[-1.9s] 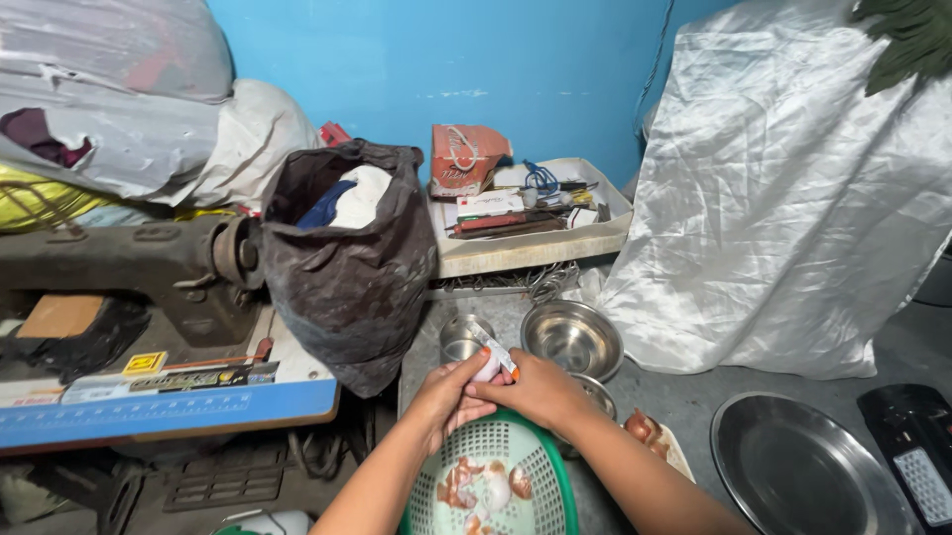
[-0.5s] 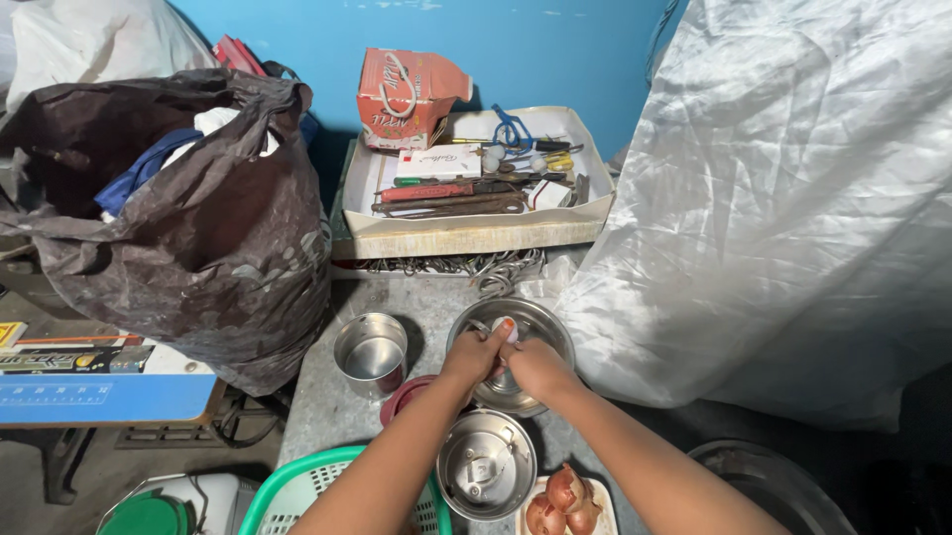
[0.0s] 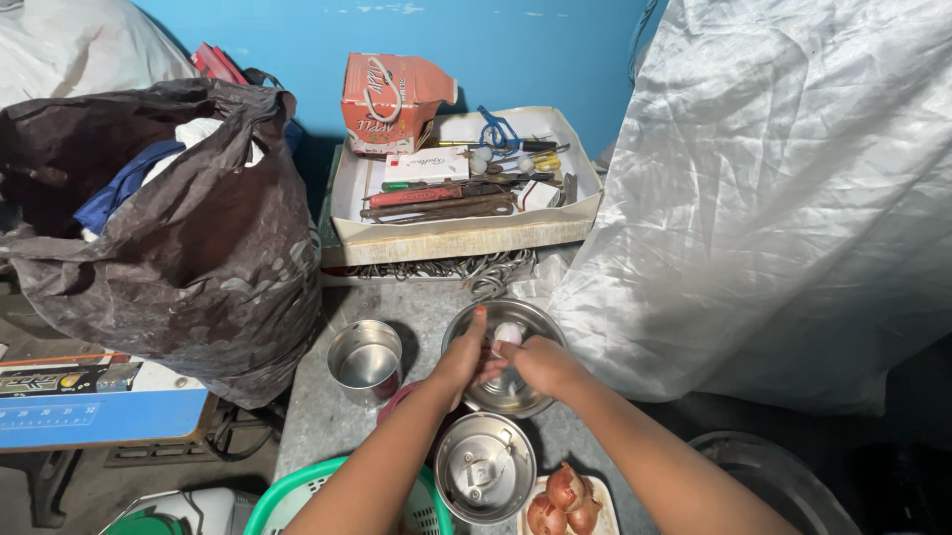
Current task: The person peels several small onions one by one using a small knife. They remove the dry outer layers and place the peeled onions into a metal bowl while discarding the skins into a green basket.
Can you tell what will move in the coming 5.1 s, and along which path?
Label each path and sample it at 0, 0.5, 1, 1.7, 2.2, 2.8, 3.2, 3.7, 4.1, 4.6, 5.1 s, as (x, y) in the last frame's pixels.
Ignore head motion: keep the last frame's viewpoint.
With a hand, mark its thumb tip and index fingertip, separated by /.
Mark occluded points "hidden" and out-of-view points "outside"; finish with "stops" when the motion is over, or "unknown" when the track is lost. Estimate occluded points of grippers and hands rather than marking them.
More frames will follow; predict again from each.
small knife with orange handle: hidden (548, 372) (566, 424) (472, 417) (334, 508) outside outside (291, 523) (291, 510) (269, 479) (252, 531)
small peeled onion: (509, 336) (524, 363) stops
small red onion: (564, 487) (564, 487) (564, 487) (430, 468) outside outside outside outside outside outside outside
left hand: (479, 311)/(503, 343) (473, 313)/(466, 291) (470, 336)/(459, 325) (393, 445)/(405, 388) outside/(319, 493) outside outside (299, 502)/(305, 520) (275, 476)/(287, 470) (269, 509)/(280, 457) (287, 514)/(298, 496)
right hand: (497, 344)/(516, 370) (512, 313)/(532, 360) (534, 454)/(554, 437) (429, 434)/(439, 435) (285, 488)/(292, 520) outside outside outside/(317, 534) outside (260, 496)/(307, 509) outside

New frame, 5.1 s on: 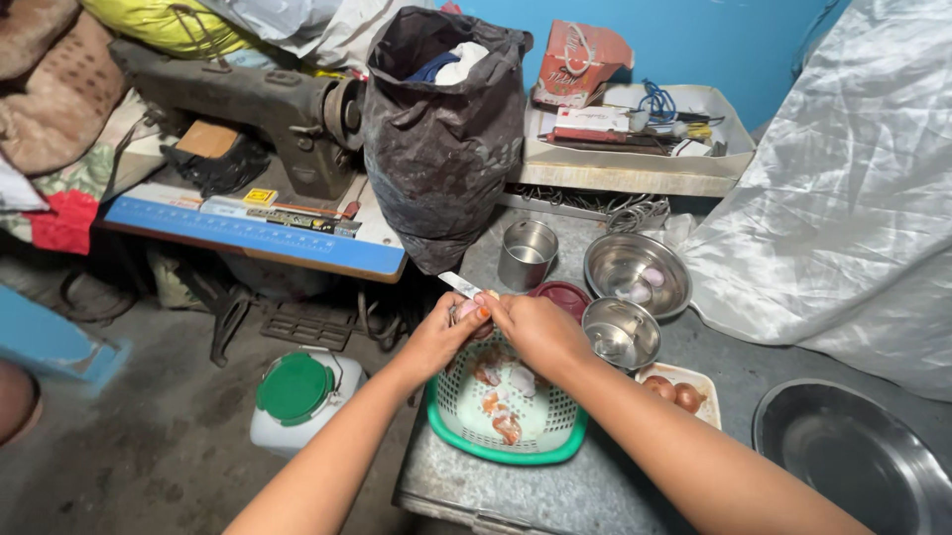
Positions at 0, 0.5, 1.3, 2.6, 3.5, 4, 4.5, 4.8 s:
small knife with orange handle: (476, 294) (483, 306) (477, 306) (468, 322) (481, 322) (485, 326) (542, 303) (602, 266)
small red onion: (470, 311) (482, 329) (474, 329) (461, 342) (470, 342) (468, 345) (455, 356) (468, 310)
left hand: (481, 308)/(478, 310) (486, 338)/(487, 319) (480, 330)/(481, 335) (474, 353)/(451, 338) (488, 349)/(460, 333) (485, 352)/(458, 335) (466, 328)/(462, 349) (473, 286)/(473, 307)
right hand: (482, 301)/(494, 323) (494, 312)/(496, 337) (488, 309)/(497, 327) (476, 324)/(494, 344) (492, 324)/(508, 343) (499, 330)/(517, 356) (551, 310)/(559, 324) (591, 289)/(603, 286)

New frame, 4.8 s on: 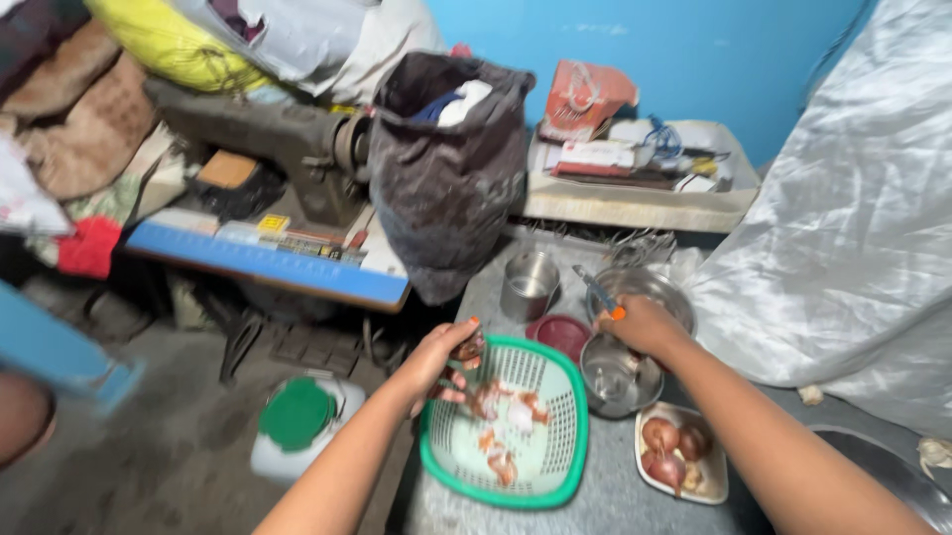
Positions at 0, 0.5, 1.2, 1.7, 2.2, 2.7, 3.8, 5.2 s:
small knife with orange handle: (607, 302) (652, 316) (546, 373) (501, 359) (502, 355) (496, 346) (523, 326) (532, 329)
small red onion: (469, 346) (494, 307) (486, 377) (489, 380) (487, 379) (488, 358) (516, 340) (520, 347)
left hand: (473, 322)/(474, 342) (496, 282)/(503, 311) (500, 348)/(505, 384) (486, 354)/(497, 384) (492, 348)/(495, 375) (479, 327)/(494, 339) (530, 324)/(528, 340) (533, 363)/(518, 323)
right hand: (596, 325)/(608, 322) (631, 340)/(651, 349) (516, 391)/(543, 390) (469, 393)/(511, 370) (471, 385)/(509, 363) (475, 358)/(501, 367) (518, 355)/(541, 347) (534, 338)/(526, 369)

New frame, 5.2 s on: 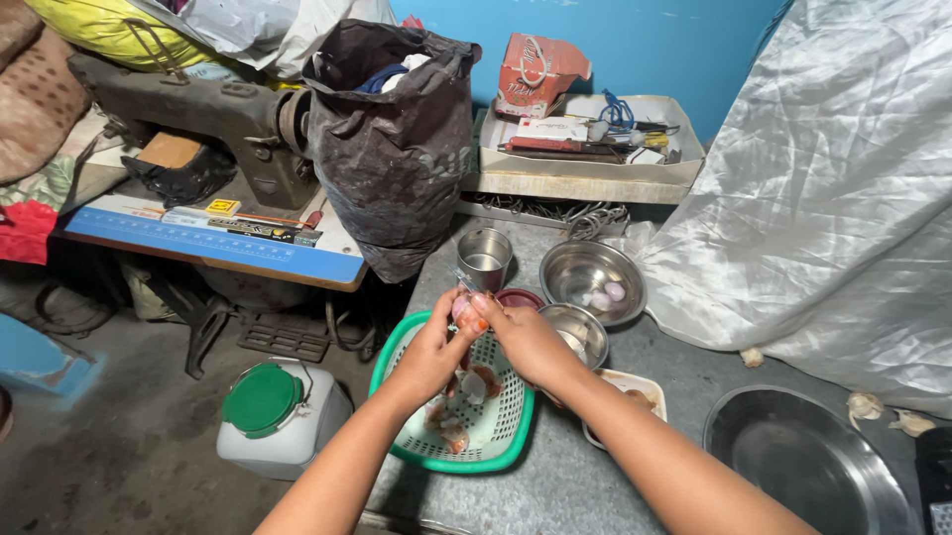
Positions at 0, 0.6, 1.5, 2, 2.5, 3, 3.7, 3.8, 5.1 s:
small knife with orange handle: (480, 294) (459, 290) (479, 325) (461, 312) (489, 322) (456, 327) (451, 324) (477, 316) (446, 315)
small red onion: (469, 312) (465, 310) (426, 344) (442, 351) (428, 341) (429, 335) (433, 330) (426, 320) (433, 318)
left hand: (480, 326)/(467, 288) (467, 311)/(467, 316) (437, 377)/(444, 325) (442, 388)/(459, 328) (444, 357)/(449, 337) (431, 359)/(453, 318) (440, 337)/(445, 333) (430, 338)/(442, 311) (441, 336)/(452, 333)
right hand: (480, 302)/(476, 333) (461, 301)/(476, 320) (470, 329)/(503, 354) (436, 336)/(468, 311) (472, 344)/(475, 340) (430, 339)/(451, 347) (447, 332)/(458, 344) (466, 331)/(474, 337) (427, 323)/(461, 313)

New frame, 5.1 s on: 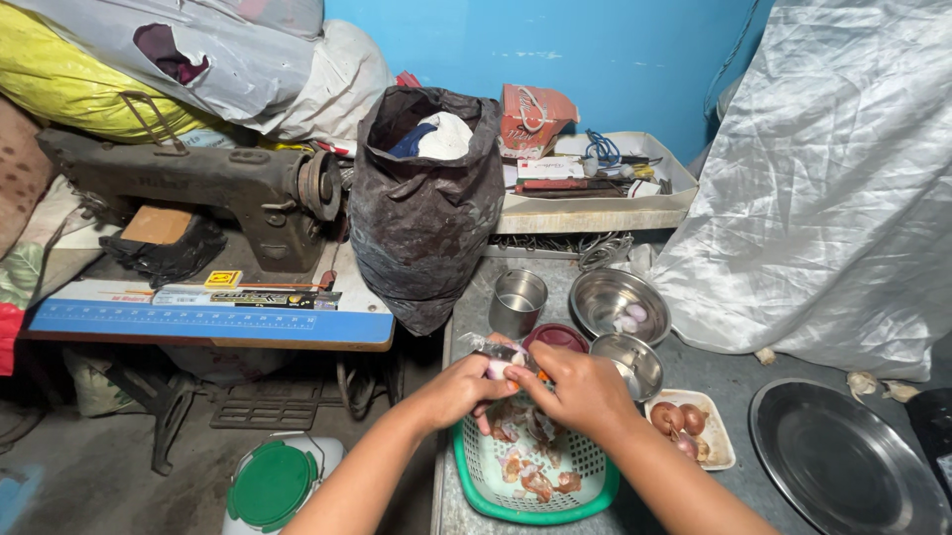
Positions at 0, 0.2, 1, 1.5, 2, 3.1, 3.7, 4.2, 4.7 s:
small knife with orange handle: (527, 364) (534, 354) (525, 344) (534, 352) (513, 360) (517, 355) (478, 402) (525, 349) (515, 355)
small red onion: (503, 369) (509, 363) (507, 361) (501, 370) (493, 379) (483, 359) (488, 348) (492, 361) (501, 368)
left hand: (518, 386)/(522, 381) (516, 384)/(515, 370) (510, 374)/(508, 370) (491, 362)/(511, 369) (491, 352)/(497, 387) (476, 331)/(505, 364) (479, 315)/(503, 345) (495, 329)/(512, 370) (497, 344)/(512, 367)
right hand: (513, 375)/(538, 361) (517, 370)/(544, 345) (531, 353)/(537, 361) (540, 358)/(538, 366) (497, 394)/(500, 349) (510, 374)/(518, 356) (482, 418)/(497, 401) (504, 375)/(519, 335) (505, 372)/(511, 359)

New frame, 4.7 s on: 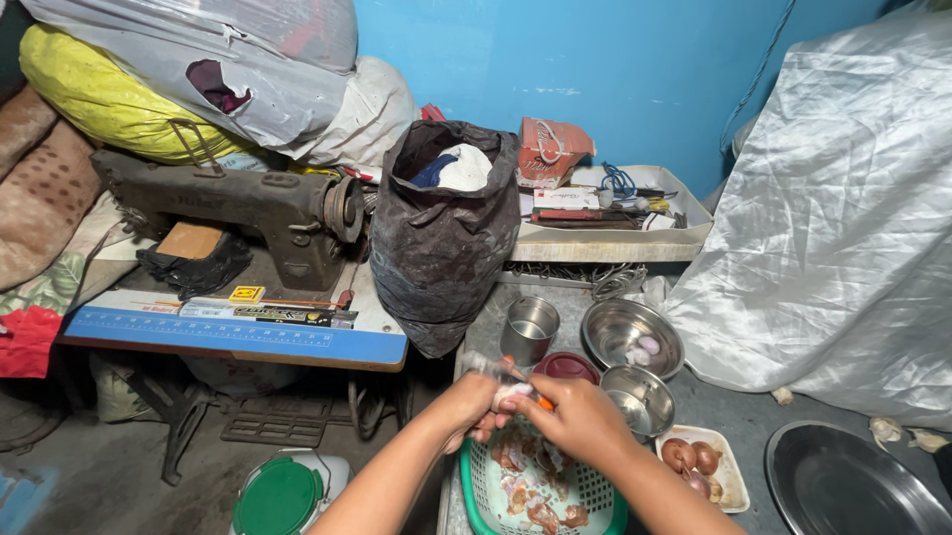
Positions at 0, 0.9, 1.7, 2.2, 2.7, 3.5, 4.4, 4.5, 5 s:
small knife with orange handle: (524, 385) (529, 386) (537, 385) (543, 385) (529, 391) (538, 390) (545, 377) (542, 383) (523, 391)
small red onion: (509, 397) (505, 401) (480, 379) (505, 396) (513, 407) (510, 402) (505, 397) (506, 397) (510, 410)
left hand: (506, 372)/(521, 396) (510, 374)/(505, 415) (482, 351)/(500, 385) (508, 377)/(520, 402) (514, 394)/(524, 397) (504, 381)/(518, 412) (510, 371)/(508, 402) (512, 376)/(514, 405) (515, 391)/(512, 414)
right hand: (513, 401)/(519, 389) (511, 411)/(523, 380) (529, 410)/(547, 402) (522, 411)/(543, 387) (519, 396)/(538, 415) (515, 418)/(526, 399) (526, 391)/(527, 382) (523, 403)/(533, 395) (521, 398)/(530, 420)

